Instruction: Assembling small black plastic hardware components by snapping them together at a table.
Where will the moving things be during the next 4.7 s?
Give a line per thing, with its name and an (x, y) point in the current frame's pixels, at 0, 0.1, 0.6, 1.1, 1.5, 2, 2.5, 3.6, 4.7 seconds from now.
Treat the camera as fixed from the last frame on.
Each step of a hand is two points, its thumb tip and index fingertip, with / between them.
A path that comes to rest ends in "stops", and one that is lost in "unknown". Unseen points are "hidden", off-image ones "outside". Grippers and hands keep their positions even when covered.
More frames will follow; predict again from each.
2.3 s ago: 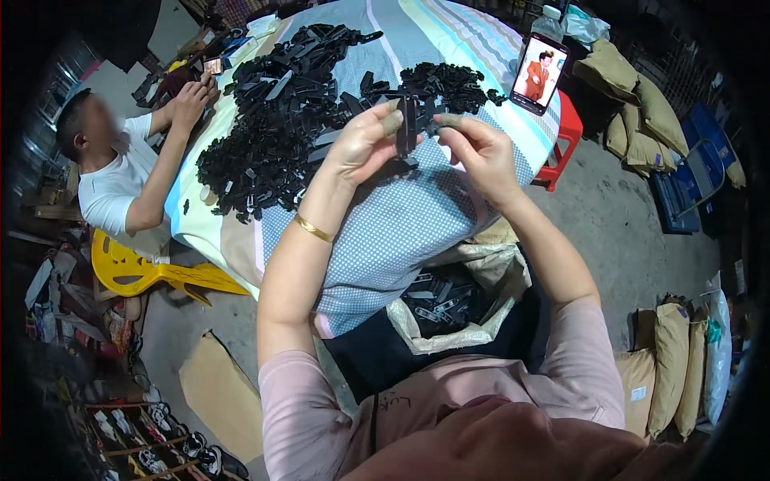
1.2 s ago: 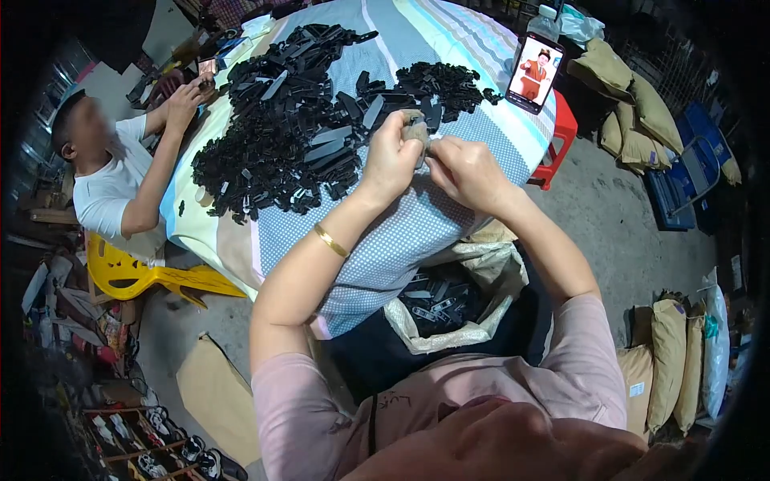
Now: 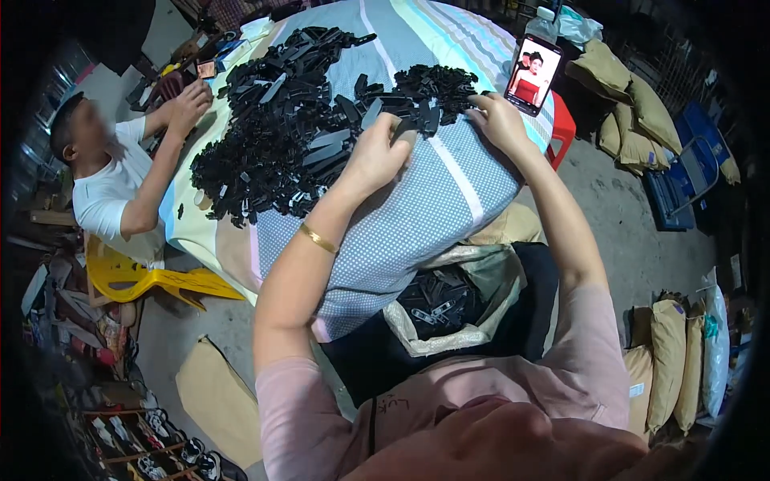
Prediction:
long black plastic shell: (401, 129) (403, 128) (402, 134) (418, 137) (422, 136) (423, 147) (450, 174) hidden hidden
long black plastic shell: hidden hidden hidden hidden hidden hidden hidden (397, 117) (421, 136)
small black plastic clip: hidden hidden (454, 120) (430, 133) (430, 133) hidden hidden hidden hidden
left hand: (411, 141)/(404, 137) (406, 126)/(411, 134) (399, 118)/(411, 119) (414, 123)/(423, 121) (418, 126)/(419, 124) (417, 143)/(410, 136) (435, 136)/(424, 135) (401, 117)/(403, 107) (414, 123)/(422, 128)
right hand: (469, 116)/(473, 105) (461, 112)/(471, 105) (454, 132)/(454, 119) (439, 128)/(425, 125) (438, 134)/(434, 123) (433, 165)/(437, 156) (466, 202)/(471, 193) (458, 117)/(459, 119) (440, 140)/(430, 117)

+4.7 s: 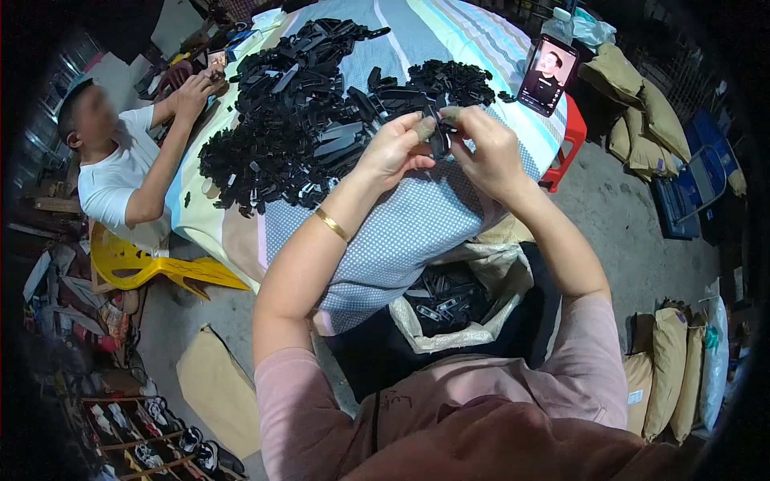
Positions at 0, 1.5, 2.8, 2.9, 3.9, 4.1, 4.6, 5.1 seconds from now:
long black plastic shell: hidden hidden (431, 144) (434, 144) (442, 142) (442, 143) (463, 200) (457, 253)
left hand: (429, 119)/(437, 124) (416, 130)/(407, 111) (431, 129)/(425, 135) (432, 132)/(426, 137) (422, 116)/(441, 121) (420, 117)/(443, 123) (361, 130)/(346, 118) (373, 113)/(372, 108)
right hand: (455, 138)/(446, 114) (502, 105)/(502, 101) (444, 158)/(444, 146) (445, 163)/(446, 153) (449, 168)/(454, 140) (455, 167)/(456, 147) (492, 221)/(488, 210) (479, 281)/(487, 265)

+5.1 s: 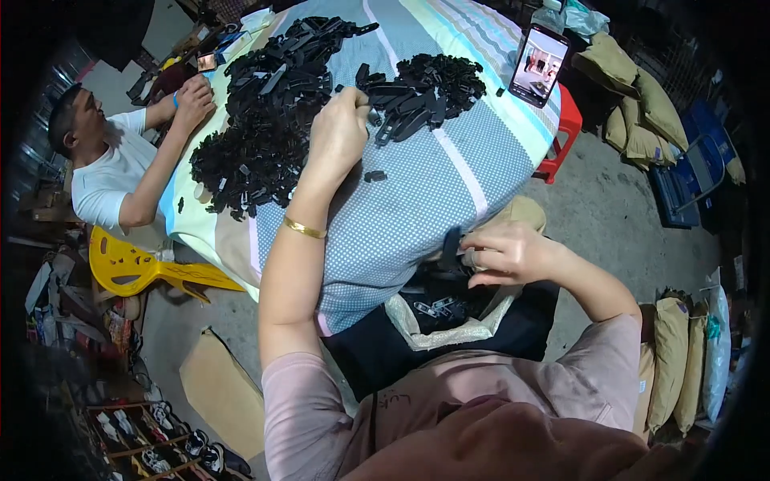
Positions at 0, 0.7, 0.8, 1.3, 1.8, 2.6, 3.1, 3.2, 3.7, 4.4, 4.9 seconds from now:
long black plastic shell: hidden (401, 122) (403, 126) (410, 116) (423, 127) (425, 142) (460, 248) hidden hidden hidden hidden
long black plastic shell: hidden hidden hidden hidden hidden hidden hidden (343, 138) (366, 113) (390, 121) (400, 113)
small black plastic clip: hidden hidden (454, 119) (458, 140) (436, 122) hidden hidden hidden hidden hidden hidden
small black plastic clip: (375, 177) (375, 177) (375, 177) (375, 177) (375, 177) (375, 177) (375, 177) (375, 177) (382, 166) (403, 120) (416, 109)
left hand: (362, 109)/(361, 104) (396, 102)/(416, 102) (397, 103)/(407, 101) (407, 113)/(415, 122) (423, 120)/(429, 115) (418, 133)/(410, 122) (352, 145)/(333, 133) (341, 152)/(326, 139) (364, 121)/(356, 113) (384, 93)/(396, 106) (397, 108)/(405, 119)
right hand: (475, 278)/(482, 261) (459, 119)/(456, 105) (457, 129)/(453, 112) (464, 154)/(458, 136) (440, 137)/(440, 118) (433, 167)/(439, 155) (487, 247)/(476, 227) (475, 249)/(463, 230) (393, 160)/(387, 147) (410, 130)/(406, 115) (423, 118)/(425, 107)

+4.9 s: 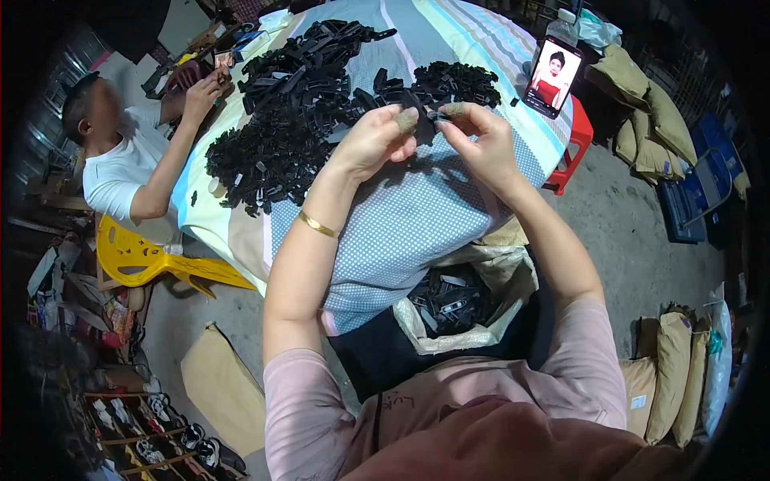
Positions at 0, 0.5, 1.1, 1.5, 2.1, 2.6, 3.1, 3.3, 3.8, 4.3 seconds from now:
long black plastic shell: (419, 119) (423, 129) (437, 129) (454, 254) hidden hidden hidden hidden hidden hidden
long black plastic shell: hidden hidden hidden (407, 161) (409, 124) (426, 130) (427, 142) (426, 146) (430, 156) (452, 203)
small black plastic clip: hidden hidden hidden hidden (472, 123) (451, 125) hidden hidden hidden hidden
left hand: (416, 115)/(423, 126) (419, 120)/(422, 115) (439, 121)/(436, 122) (407, 170)/(401, 150) (399, 97)/(414, 115) (435, 144)/(434, 123) (426, 113)/(437, 117) (421, 116)/(425, 118) (424, 118)/(421, 130) (470, 170)/(456, 161)
right hand: (441, 125)/(443, 115) (436, 141)/(435, 129) (444, 157)/(446, 131) (477, 248)/(473, 225) (474, 125)/(482, 113) (460, 132)/(458, 113) (442, 148)/(442, 133) (438, 157)/(439, 144) (438, 184)/(442, 168) (485, 137)/(488, 124)

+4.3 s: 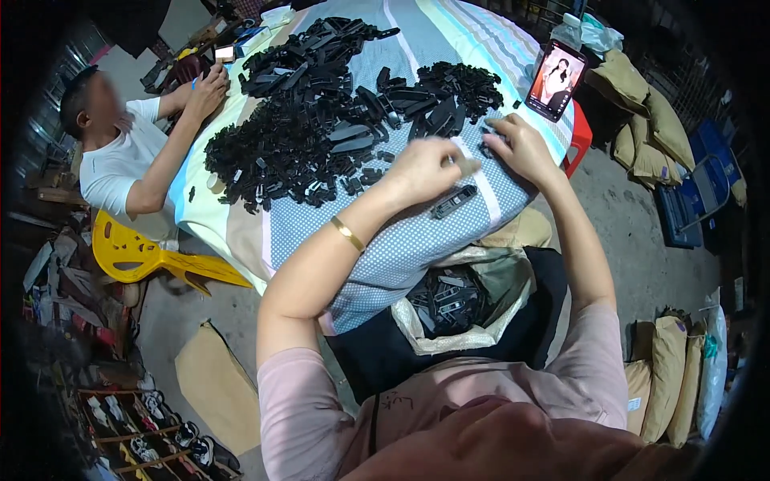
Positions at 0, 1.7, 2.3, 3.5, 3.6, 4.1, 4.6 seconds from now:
long black plastic shell: hidden (447, 143) (447, 148) (454, 192) stops
small black plastic clip: (486, 147) (458, 140) hidden hidden hidden hidden hidden
left hand: (471, 170)/(458, 161) (447, 127)/(441, 141) (448, 132)/(437, 135) (453, 126)/(446, 112) (445, 125)/(440, 107) (466, 130)/(456, 108) (458, 113)/(461, 119)
right hand: (487, 138)/(490, 125) (457, 156)/(459, 133) (454, 171)/(458, 160) (479, 116)/(479, 104) (483, 113)/(480, 98) (484, 114)/(483, 100) (475, 124)/(470, 108)

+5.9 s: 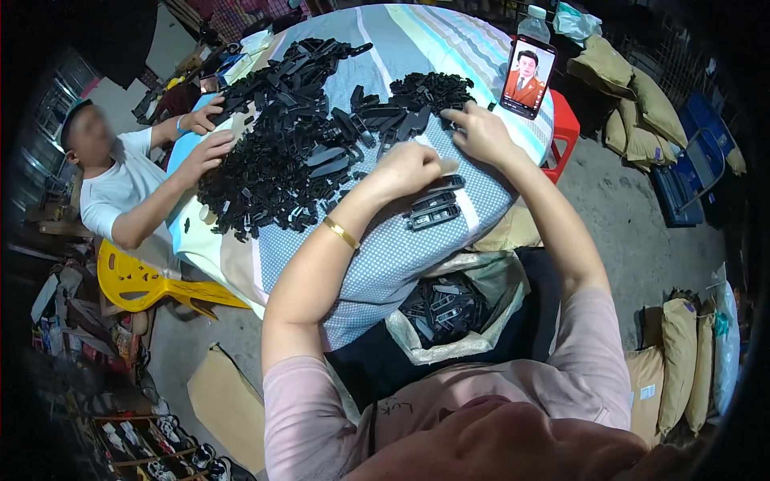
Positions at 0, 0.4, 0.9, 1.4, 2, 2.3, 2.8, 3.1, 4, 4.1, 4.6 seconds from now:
long black plastic shell: hidden hidden (392, 120) (396, 127) (413, 132) (409, 131) (412, 143) (426, 152) (423, 182) stops
left hand: (449, 169)/(431, 168) (421, 123)/(412, 113) (398, 132)/(382, 115) (389, 116)/(404, 113) (406, 116)/(418, 115) (408, 120)/(412, 120) (407, 125)/(396, 116) (434, 158)/(425, 151) (403, 136)/(390, 121) (401, 131)/(385, 117) (407, 123)/(414, 114)
right hand: (456, 127)/(446, 114) (441, 135)/(445, 124) (438, 140)/(432, 128) (449, 146)/(440, 136) (428, 131)/(425, 116) (423, 142)/(423, 130) (423, 163)/(427, 155) (456, 126)/(451, 114) (429, 124)/(427, 115) (429, 114)/(425, 113) (420, 128)/(425, 114)

